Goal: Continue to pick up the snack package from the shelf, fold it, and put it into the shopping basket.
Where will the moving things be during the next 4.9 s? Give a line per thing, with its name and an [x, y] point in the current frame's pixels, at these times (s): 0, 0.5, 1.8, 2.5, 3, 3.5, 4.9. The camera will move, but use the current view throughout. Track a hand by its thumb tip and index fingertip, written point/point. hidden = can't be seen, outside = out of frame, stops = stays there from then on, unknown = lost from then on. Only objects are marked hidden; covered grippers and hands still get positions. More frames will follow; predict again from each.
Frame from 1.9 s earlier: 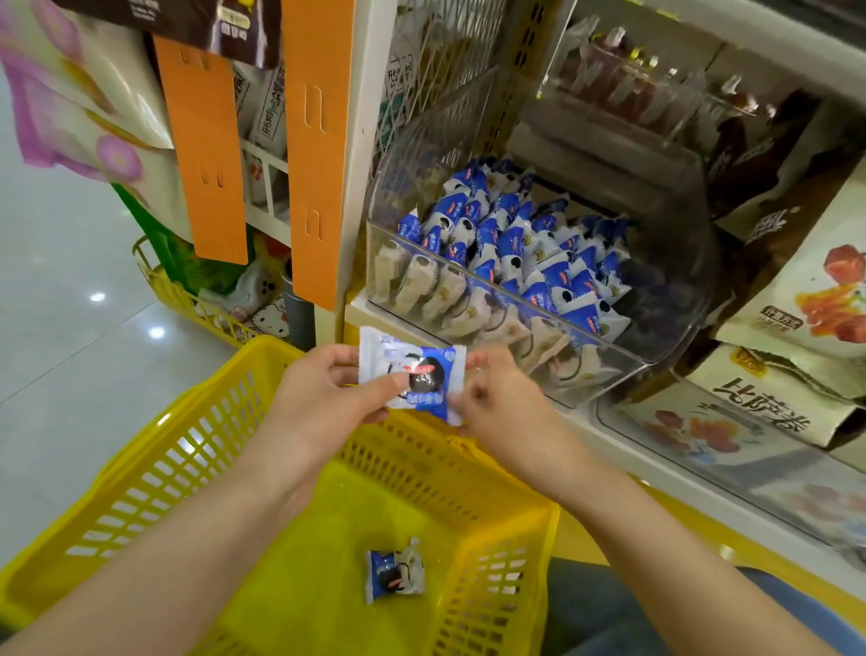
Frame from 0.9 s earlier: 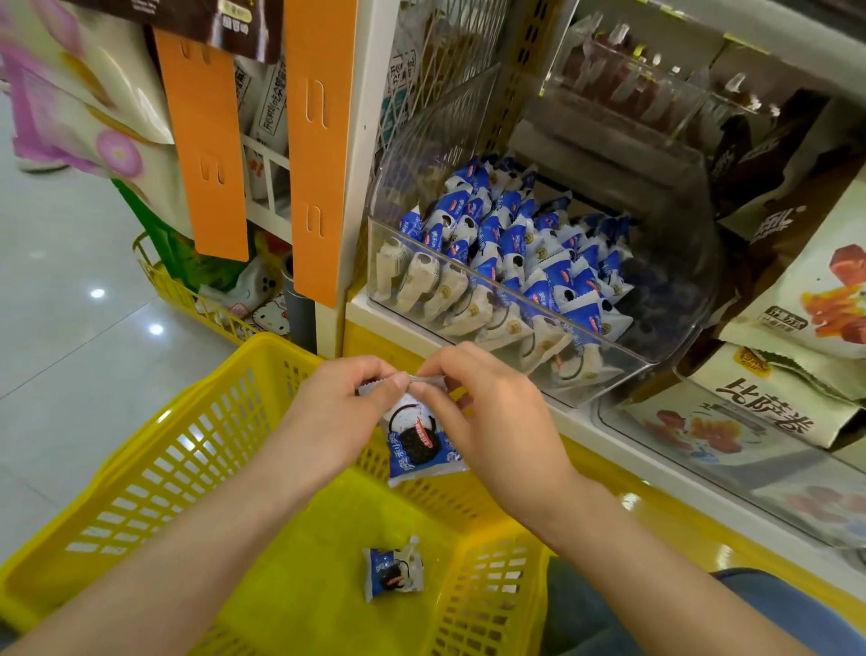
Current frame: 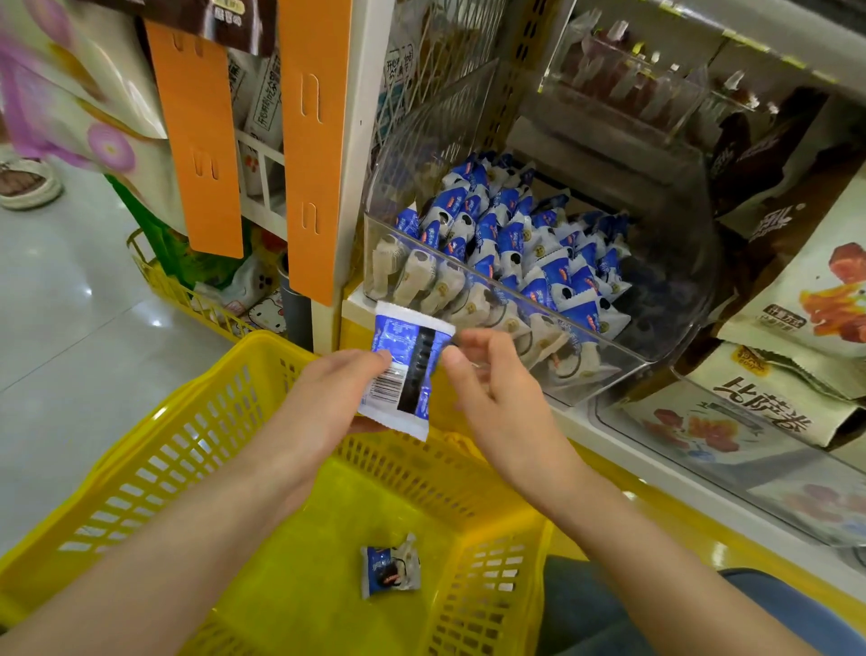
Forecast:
blue and white cookie snack packet: [405, 369] [412, 404] [396, 390] [446, 362] [458, 283] [441, 274] [493, 329]
left hand: [388, 349]/[406, 364] [430, 401]/[406, 365] [380, 348]/[398, 362] [440, 354]/[452, 354] [459, 278]/[460, 268] [441, 270]/[438, 260] [527, 329]/[519, 285]
right hand: [440, 346]/[440, 333] [418, 376]/[420, 394] [419, 366]/[414, 356] [476, 328]/[476, 339] [549, 254]/[563, 280] [539, 260]/[562, 276] [532, 268]/[521, 277]

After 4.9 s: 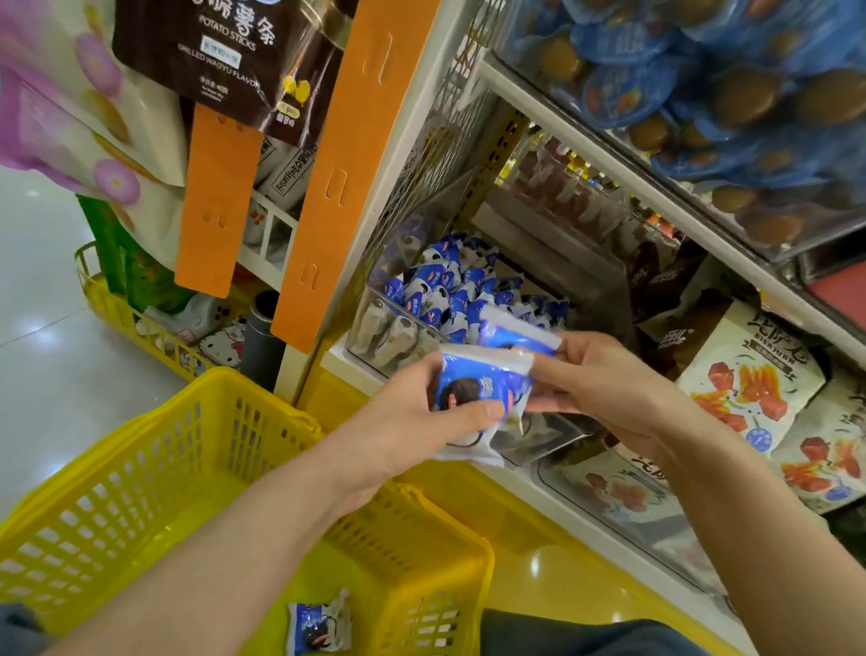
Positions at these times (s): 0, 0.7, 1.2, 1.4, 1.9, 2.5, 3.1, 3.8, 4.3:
blue and white cookie snack packet: [476, 402] [519, 333] [496, 339] stops
blue and white cookie snack packet: [514, 338] [440, 369] [437, 366] [431, 373] [419, 462] [382, 521] [404, 483] [387, 517] [396, 532]
left hand: [504, 405]/[497, 366] [457, 354]/[444, 339] [453, 350]/[444, 329] [454, 358]/[441, 335] [428, 449]/[437, 437] [388, 464]/[386, 487] [405, 483]/[384, 457] [391, 466]/[401, 467] [392, 469]/[395, 490]
right hand: [510, 355]/[496, 357] [509, 326]/[534, 335] [482, 316]/[512, 332] [486, 311]/[507, 335] [463, 419]/[462, 411] [398, 474]/[398, 489] [439, 465]/[430, 473] [388, 485]/[385, 459] [397, 481]/[407, 486]

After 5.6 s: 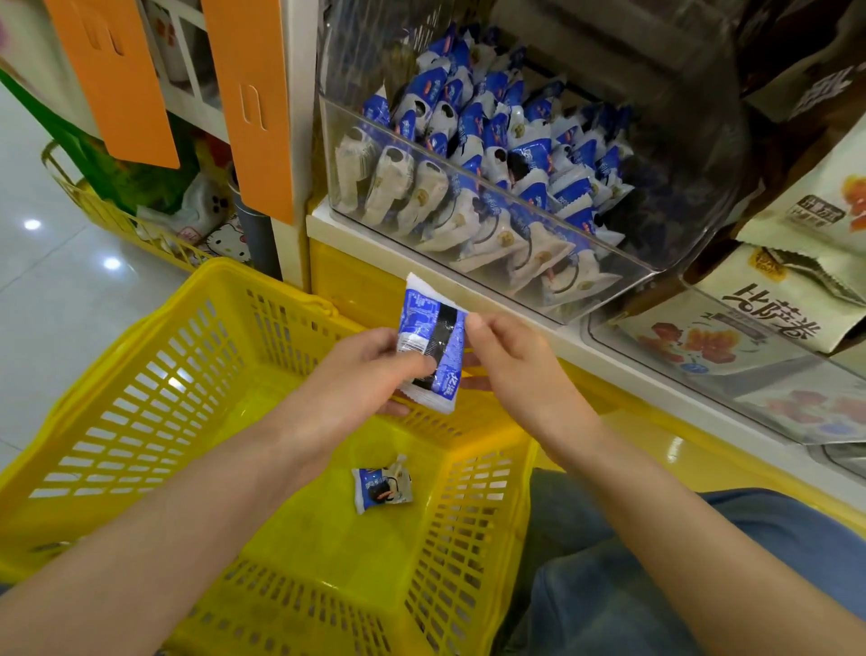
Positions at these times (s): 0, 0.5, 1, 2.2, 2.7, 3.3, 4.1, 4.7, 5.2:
blue and white cookie snack packet: [430, 344] [423, 367] [429, 373] [453, 257] [395, 168] [404, 169] [452, 236] [596, 148] [580, 184]
blue and white cookie snack packet: hidden hidden hidden hidden hidden [583, 177] [467, 135] [406, 213] [410, 212]
left hand: [433, 352]/[444, 340] [441, 359]/[420, 331] [416, 335]/[416, 333] [469, 268]/[477, 243] [414, 166]/[407, 148] [413, 149]/[411, 151] [507, 223]/[500, 182] [438, 180]/[449, 156] [441, 175]/[444, 153]
right hand: [461, 315]/[445, 323] [433, 340]/[440, 346] [432, 346]/[441, 351] [487, 246]/[493, 189] [601, 151]/[600, 178] [589, 118]/[594, 140] [476, 133]/[455, 141] [599, 86]/[609, 105] [584, 130]/[590, 148]

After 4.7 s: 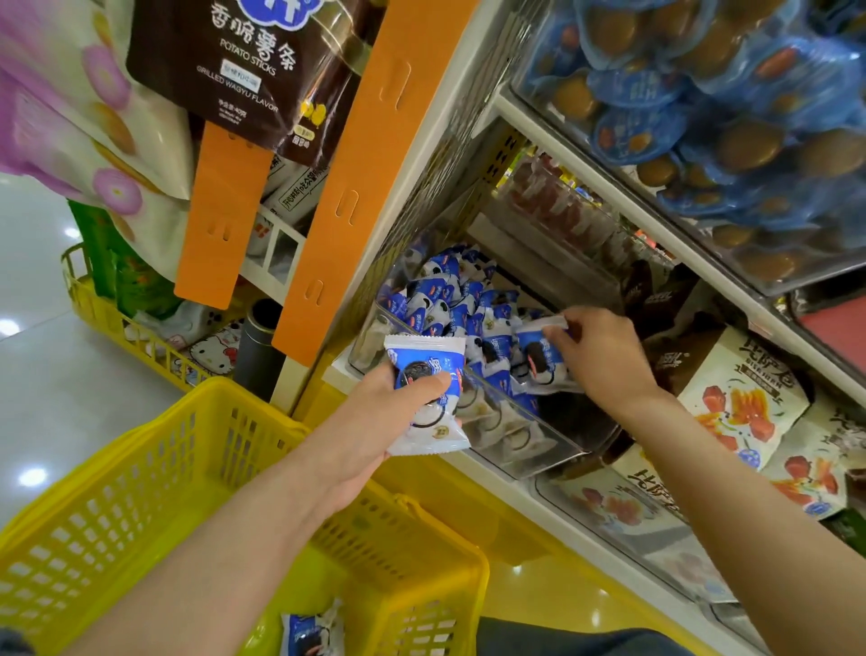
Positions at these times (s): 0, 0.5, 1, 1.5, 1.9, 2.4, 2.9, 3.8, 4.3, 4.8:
blue and white cookie snack packet: [544, 356] [531, 371] [532, 381] [520, 375] hidden hidden hidden hidden hidden hidden
blue and white cookie snack packet: [426, 394] [427, 392] [432, 394] [432, 395] [435, 401] [430, 423] [397, 461] [399, 474] [405, 505] [424, 448]
left hand: [453, 378]/[459, 361] [453, 373]/[454, 356] [457, 378]/[455, 362] [456, 379]/[454, 362] [452, 386]/[444, 380] [440, 405]/[444, 382] [406, 408]/[415, 423] [389, 449]/[400, 438] [397, 447]/[401, 471] [363, 415]/[380, 467]
right hand: [547, 321]/[553, 332] [535, 338]/[538, 348] [515, 361]/[533, 372] [509, 356]/[513, 355] [510, 334]/[522, 340] [456, 383]/[455, 362] [422, 424]/[419, 422] [403, 482]/[424, 416] [411, 455]/[408, 461] [442, 427]/[438, 425]

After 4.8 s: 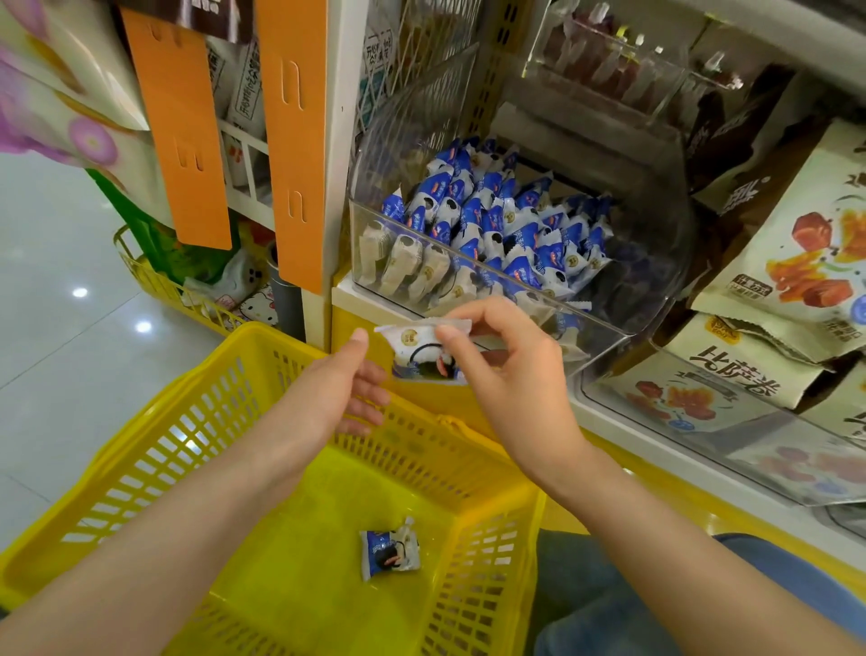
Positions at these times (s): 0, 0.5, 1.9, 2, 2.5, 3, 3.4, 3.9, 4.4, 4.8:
blue and white cookie snack packet: [425, 350] [388, 338] [405, 359] [403, 360] [408, 376] [400, 336] [422, 329] [468, 262] [587, 178] [568, 242]
left hand: [363, 327]/[389, 378] [374, 330]/[390, 325] [424, 370]/[406, 330] [420, 363]/[409, 333] [411, 359]/[405, 334] [383, 304]/[417, 325] [415, 337]/[426, 321] [450, 282]/[447, 269] [491, 239]/[486, 249] [480, 235]/[483, 256]
right hand: [442, 325]/[438, 325] [428, 340]/[419, 321] [415, 350]/[413, 340] [414, 353]/[413, 340] [404, 362]/[411, 358] [417, 336]/[413, 315] [448, 323]/[441, 305] [469, 309]/[470, 281] [593, 208]/[611, 194] [578, 260]/[602, 251]

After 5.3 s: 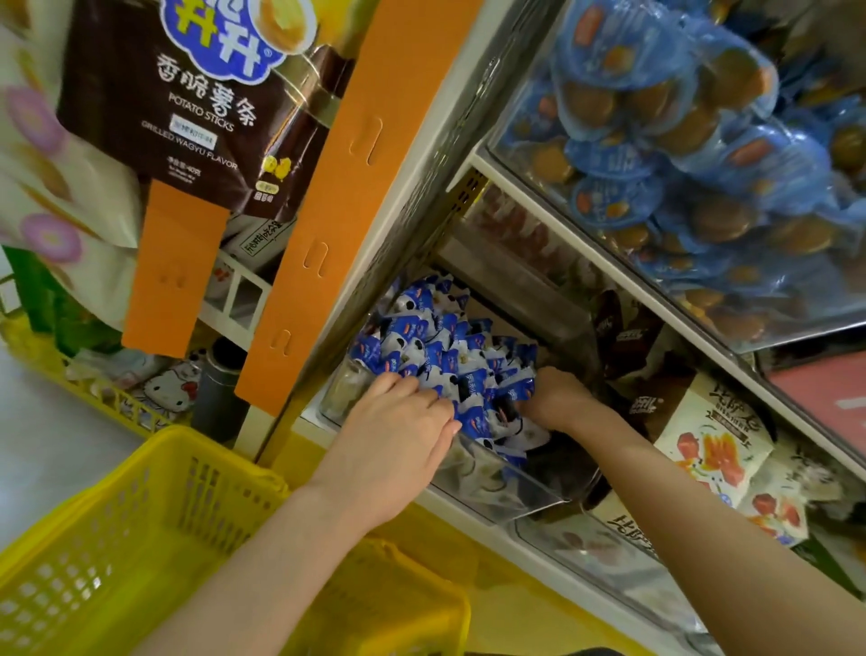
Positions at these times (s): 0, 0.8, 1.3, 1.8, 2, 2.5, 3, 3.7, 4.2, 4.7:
blue and white cookie snack packet: hidden hidden [407, 303] [429, 286] [442, 302] [396, 466] [349, 550] [374, 505] [373, 531] [369, 527]
left hand: [462, 418]/[450, 421] [443, 403]/[435, 393] [416, 392]/[422, 391] [415, 388]/[424, 389] [419, 363]/[433, 343] [409, 472]/[405, 451] [357, 494]/[372, 511] [375, 525]/[346, 487] [336, 486]/[346, 497] [340, 484]/[353, 510]
right hand: [513, 400]/[531, 404] [497, 390]/[525, 395] [413, 285]/[415, 286] [445, 269]/[449, 263] [467, 290]/[470, 279] [424, 441]/[414, 451] [367, 503]/[374, 525] [407, 483]/[408, 491] [368, 542]/[374, 509] [367, 548]/[376, 529]

